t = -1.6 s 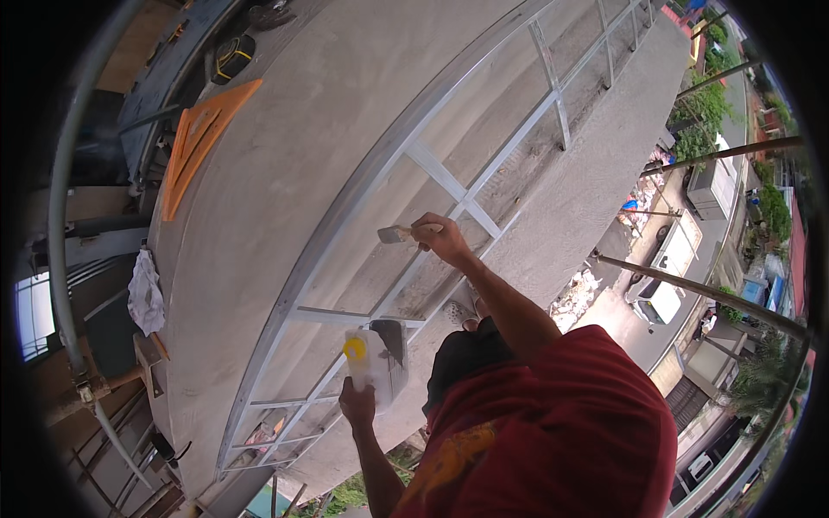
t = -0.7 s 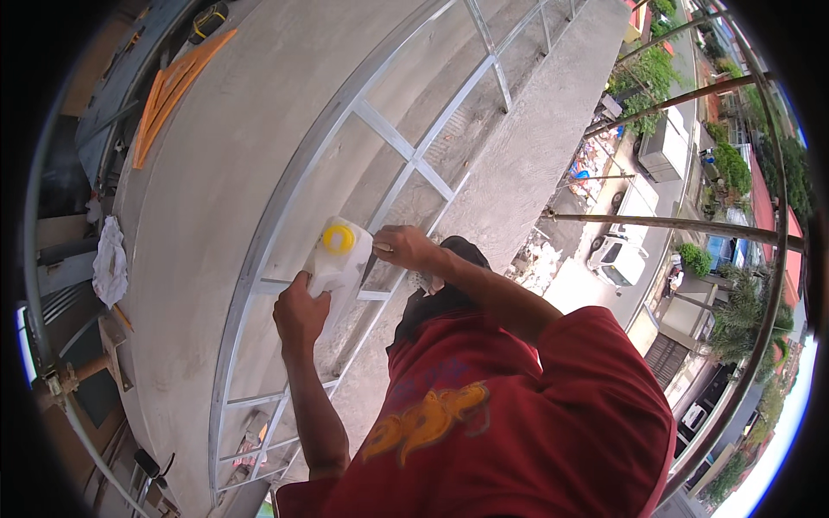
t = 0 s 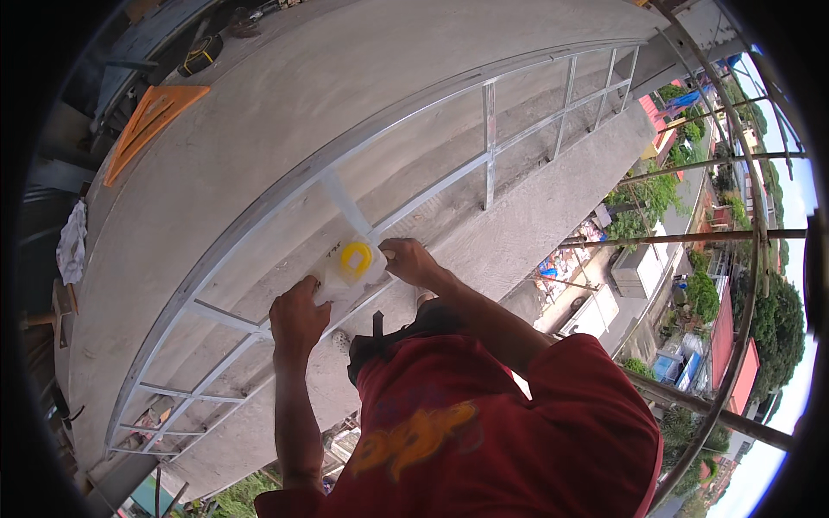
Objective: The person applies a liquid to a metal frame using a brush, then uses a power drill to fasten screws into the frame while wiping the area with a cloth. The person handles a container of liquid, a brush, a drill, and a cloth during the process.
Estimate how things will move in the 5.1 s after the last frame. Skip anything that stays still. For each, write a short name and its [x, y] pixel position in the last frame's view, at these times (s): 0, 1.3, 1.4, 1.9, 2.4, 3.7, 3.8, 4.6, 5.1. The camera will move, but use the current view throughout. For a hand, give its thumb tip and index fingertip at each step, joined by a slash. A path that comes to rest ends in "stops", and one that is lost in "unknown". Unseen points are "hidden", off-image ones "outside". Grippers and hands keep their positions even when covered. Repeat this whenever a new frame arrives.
white plastic jug with yellow cap: [347, 277] [426, 224] [430, 224] [409, 257] [395, 330] [421, 342] [423, 342] [413, 337] [420, 317]
wooden-handled paintbrush: [389, 254] [464, 202] [466, 214] [447, 232] [408, 138] [496, 65] [493, 65] [492, 76] [521, 58]
left hand: [325, 305]/[315, 287] [441, 260]/[423, 258] [442, 263]/[425, 261] [419, 293]/[406, 291] [407, 352]/[395, 357] [430, 372]/[405, 376] [432, 370]/[406, 375] [419, 366]/[395, 363] [427, 341]/[409, 341]
right hand: [383, 261]/[379, 251] [463, 209]/[453, 206] [471, 218]/[460, 217] [470, 228]/[456, 232] [424, 128]/[418, 129] [482, 71]/[484, 71] [484, 69]/[486, 68] [491, 76]/[492, 75] [515, 59]/[516, 61]

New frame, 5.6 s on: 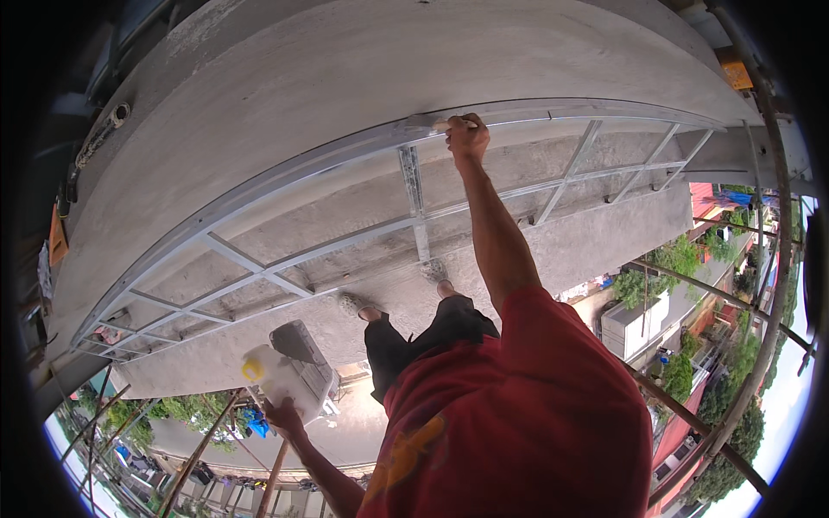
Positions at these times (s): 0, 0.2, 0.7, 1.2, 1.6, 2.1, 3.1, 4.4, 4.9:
white plastic jug with yellow cap: [293, 373] [316, 369] [317, 354] [324, 351] [322, 346] [320, 335] [317, 331] [311, 353] [310, 335]
wooden-handled paintbrush: [437, 126] [543, 112] [501, 118] [562, 114] [449, 135] [543, 124] [525, 119] [543, 138] [476, 144]
left hand: [286, 400]/[272, 392] [308, 400]/[292, 391] [311, 384]/[294, 371] [319, 385]/[300, 372] [315, 378]/[291, 365] [308, 368]/[286, 354] [306, 367]/[283, 349] [305, 387]/[280, 371] [300, 373]/[275, 359]
right hand: [456, 119]/[456, 121] [531, 110]/[535, 112] [509, 118]/[508, 119] [558, 114]/[562, 115] [474, 137]/[478, 132] [549, 127]/[553, 125] [536, 132]/[538, 127] [548, 147]/[544, 145] [488, 154]/[482, 153]

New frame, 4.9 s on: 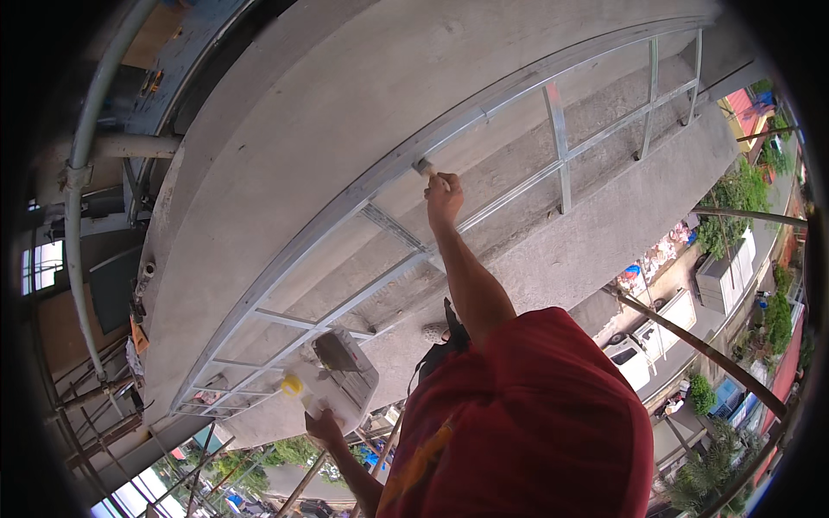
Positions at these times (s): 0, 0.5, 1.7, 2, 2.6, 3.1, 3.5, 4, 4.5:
white plastic jug with yellow cap: [334, 379] [347, 376] [151, 358] [100, 235] [135, 160] [136, 152] [139, 143] [138, 161] [138, 161]
wooden-handled paintbrush: [430, 174] [393, 198] [306, 168] [96, 127] [125, 121] [167, 121] stops
left hand: [327, 410]/[310, 400] [346, 409]/[328, 407] [130, 387]/[112, 379] [60, 260]/[47, 248] [79, 182]/[69, 167] [90, 152]/[81, 141] [96, 144]/[82, 135] [214, 325]/[208, 326] [339, 421]/[346, 414]
right hand: [432, 182]/[430, 183] [408, 194]/[411, 192] [348, 119]/[350, 122] [160, 37]/[173, 35] [134, 85]/[150, 85] [174, 70]/[189, 68] [251, 15]/outside [264, 18]/outside [220, 199]/[208, 189]

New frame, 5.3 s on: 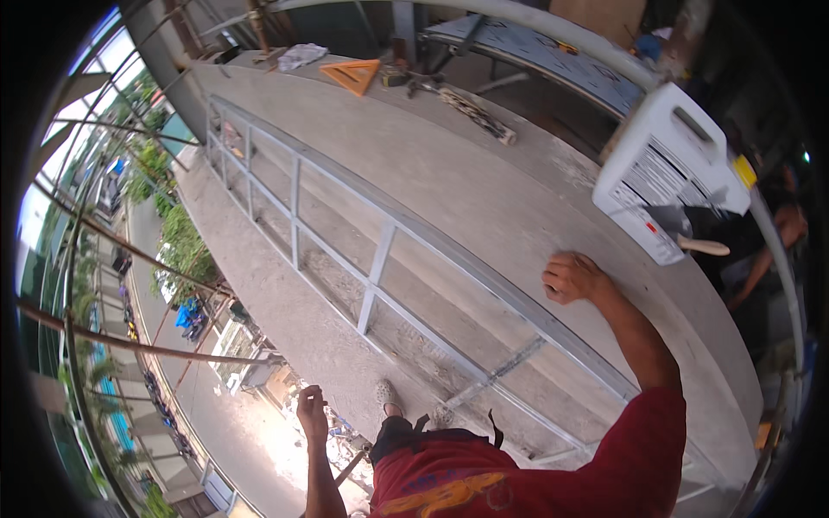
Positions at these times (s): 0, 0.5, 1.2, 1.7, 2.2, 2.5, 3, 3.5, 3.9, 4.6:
white cloth rag: [302, 56] [302, 56] [302, 56] [302, 56] [302, 56] [312, 53] [207, 122] [174, 174] [173, 150] [174, 150]
left hand: [318, 393]/[318, 390] [320, 417]/[317, 411] [280, 389]/[279, 387] [249, 220]/[252, 218] [276, 69]/[273, 70] [308, 56]/[302, 57] [194, 131]/[204, 128] [163, 182]/[171, 177] [161, 153]/[168, 155] [173, 146]/[174, 151]
right hand: [548, 286]/[553, 283] [542, 280]/[542, 273] [466, 163]/[462, 146] [473, 159]/[479, 138] [488, 150]/[511, 140] [475, 150]/[500, 152] [376, 112]/[394, 115] [342, 142]/[350, 137] [226, 55]/[230, 46] [233, 51]/[240, 41]

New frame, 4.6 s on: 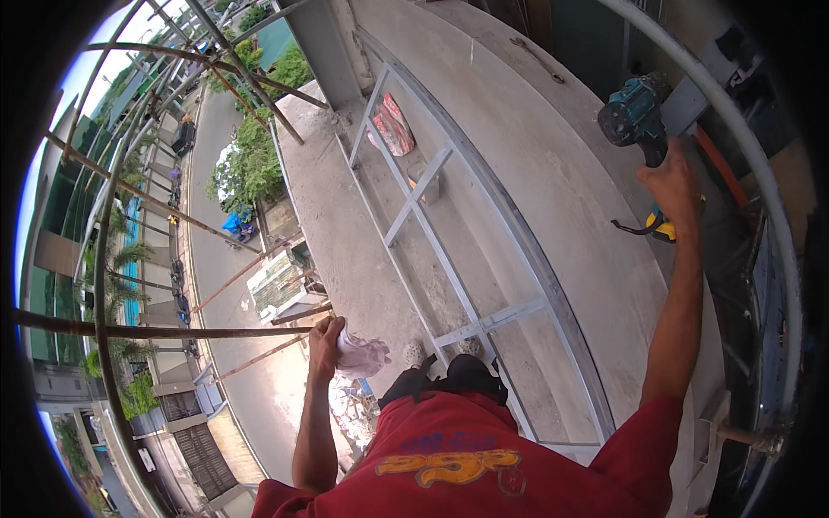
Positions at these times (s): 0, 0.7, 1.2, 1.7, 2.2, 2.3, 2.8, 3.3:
white cloth rag: [360, 354] [678, 240] [687, 226] [664, 191] [624, 511] outside outside outside
cordless power drill: [646, 145] [456, 491] [356, 497] outside outside outside outside outside
left hand: [345, 317]/[346, 328] [683, 248]/[691, 235] [685, 238]/[688, 212] [658, 210]/[653, 189] [632, 512]/[636, 502] outside outside outside
right hand: [640, 170]/[658, 142] [453, 479]/[459, 484] [353, 491]/[351, 496] outside outside outside outside outside

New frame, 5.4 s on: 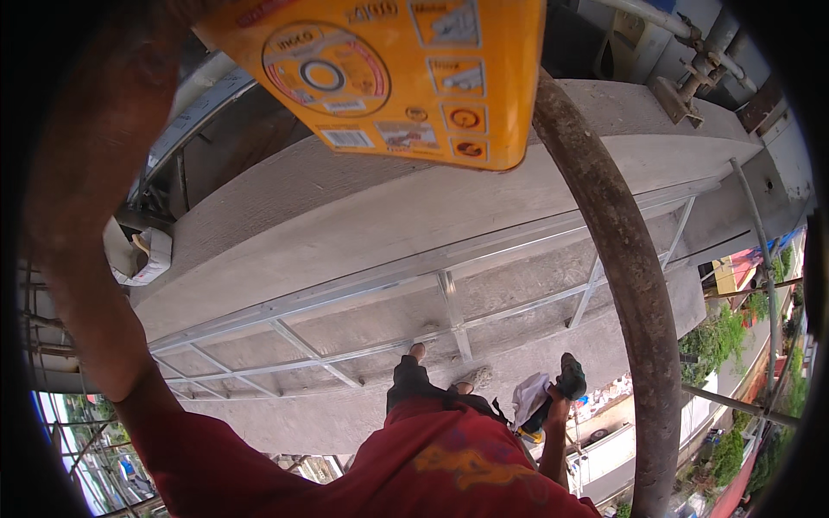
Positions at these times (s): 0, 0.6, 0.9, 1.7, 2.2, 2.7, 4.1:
white cloth rag: [530, 398] [507, 395] [493, 399] [497, 396] [488, 398] [492, 412] [501, 426]
cordless power drill: [561, 392] [539, 385] [529, 383] [533, 372] [527, 377] [532, 362] [541, 378]
orange Ingco tin can: [395, 75] [387, 127] stops
small metal screw: hidden hidden hidden [385, 88] [417, 190] [445, 289] [484, 316]
left hand: [271, 30]/outside [347, 116]/[370, 95] [341, 128]/[354, 123] [381, 98]/[384, 95] [321, 60]/[336, 47] [429, 284]/[447, 285] [476, 304]/[490, 314]
right hand: [549, 387]/[557, 377] [524, 382]/[532, 376] [511, 385]/[522, 375] [517, 378]/[524, 369] [508, 386]/[513, 382] [508, 395]/[503, 380] [515, 405]/[517, 393]

